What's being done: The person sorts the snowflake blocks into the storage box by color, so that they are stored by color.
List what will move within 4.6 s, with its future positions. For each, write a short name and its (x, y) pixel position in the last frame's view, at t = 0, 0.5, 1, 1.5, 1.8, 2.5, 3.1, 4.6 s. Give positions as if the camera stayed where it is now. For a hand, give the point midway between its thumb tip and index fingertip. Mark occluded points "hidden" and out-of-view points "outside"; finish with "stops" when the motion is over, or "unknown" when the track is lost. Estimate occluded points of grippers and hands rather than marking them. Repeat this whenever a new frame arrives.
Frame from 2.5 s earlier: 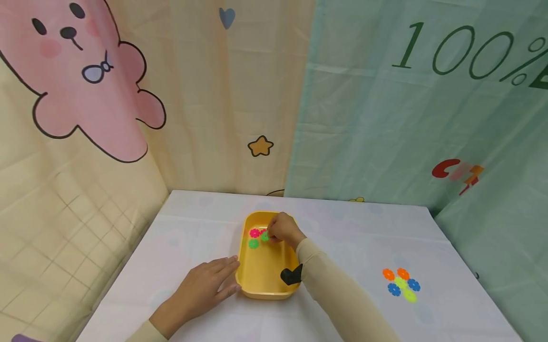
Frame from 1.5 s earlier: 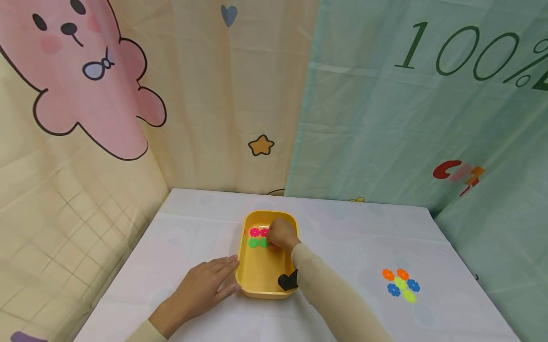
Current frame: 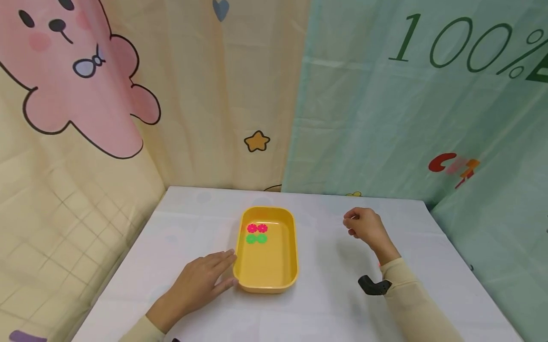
orange snowflake block: (399, 267) (399, 267) (399, 267) (397, 265) (396, 265) (395, 265) (377, 251) (318, 219)
right hand: (344, 222) (378, 239) (400, 258) (399, 267) (397, 267) (398, 264) (380, 246) (318, 215)

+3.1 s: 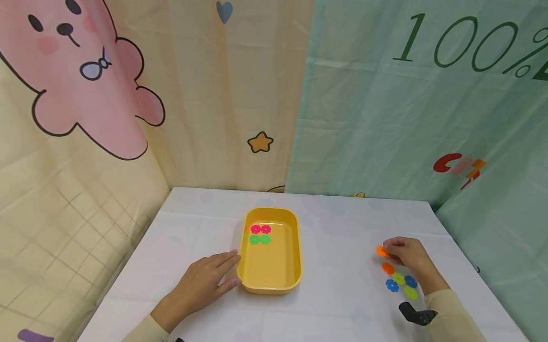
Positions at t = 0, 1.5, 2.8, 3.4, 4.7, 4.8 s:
orange snowflake block: (382, 252) (322, 220) (270, 223) (258, 237) (254, 250) (254, 251)
right hand: (385, 247) (322, 215) (270, 221) (257, 236) (257, 245) (257, 243)

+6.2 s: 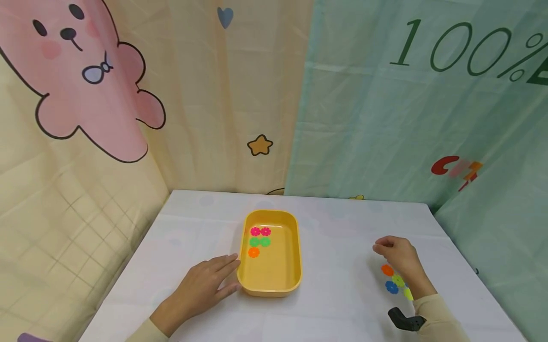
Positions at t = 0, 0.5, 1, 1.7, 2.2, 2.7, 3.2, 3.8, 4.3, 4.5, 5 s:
orange snowflake block: (387, 271) (387, 271) (387, 271) (387, 269) (388, 268) (386, 270) (370, 258) (351, 240) (338, 232) (328, 228) (310, 225)
right hand: (374, 247) (393, 259) (386, 267) (386, 270) (387, 271) (385, 270) (371, 256) (352, 237) (339, 229) (329, 225) (310, 221)

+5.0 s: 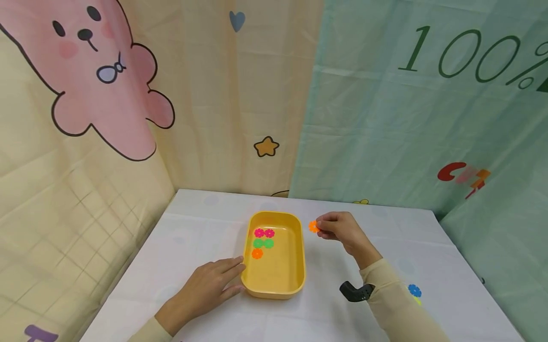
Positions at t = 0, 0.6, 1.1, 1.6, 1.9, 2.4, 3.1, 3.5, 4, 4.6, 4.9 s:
orange snowflake block: (314, 227) (298, 229) (278, 237) (270, 247) (270, 251) stops
right hand: (314, 224) (297, 227) (277, 234) (270, 246) (271, 250) (270, 254) (270, 241) (287, 231) (327, 234) (384, 260) (396, 271)

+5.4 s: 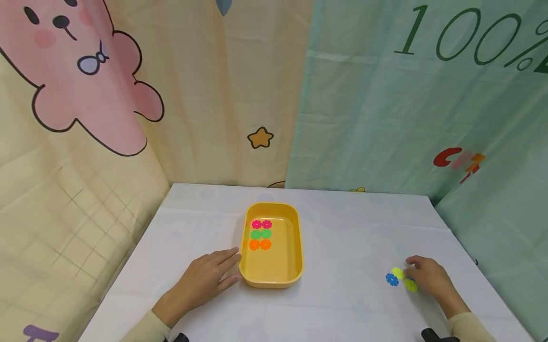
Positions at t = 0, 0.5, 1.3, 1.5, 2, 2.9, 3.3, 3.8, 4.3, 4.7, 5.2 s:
blue snowflake block: (410, 273) (410, 270) (410, 272) (408, 274) (386, 252) (354, 225) (338, 218) (307, 219) (282, 220) (264, 230) (256, 245)
right hand: (407, 270) (409, 275) (409, 277) (408, 272) (390, 249) (357, 221) (340, 216) (308, 216) (282, 218) (265, 227) (257, 244)

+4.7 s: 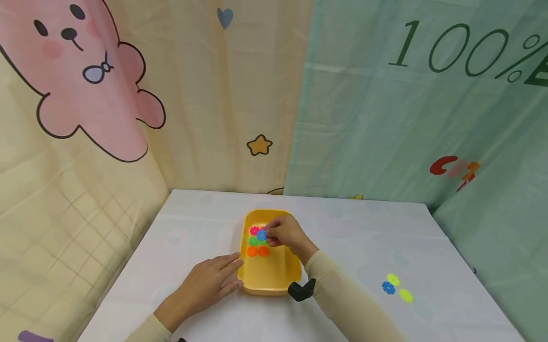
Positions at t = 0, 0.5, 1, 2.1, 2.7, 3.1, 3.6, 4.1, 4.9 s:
blue snowflake block: (262, 236) (253, 250) (252, 260) stops
right hand: (263, 233) (255, 250) (252, 259) (264, 249) (309, 237) (343, 242) (383, 257) (395, 278) (384, 286)

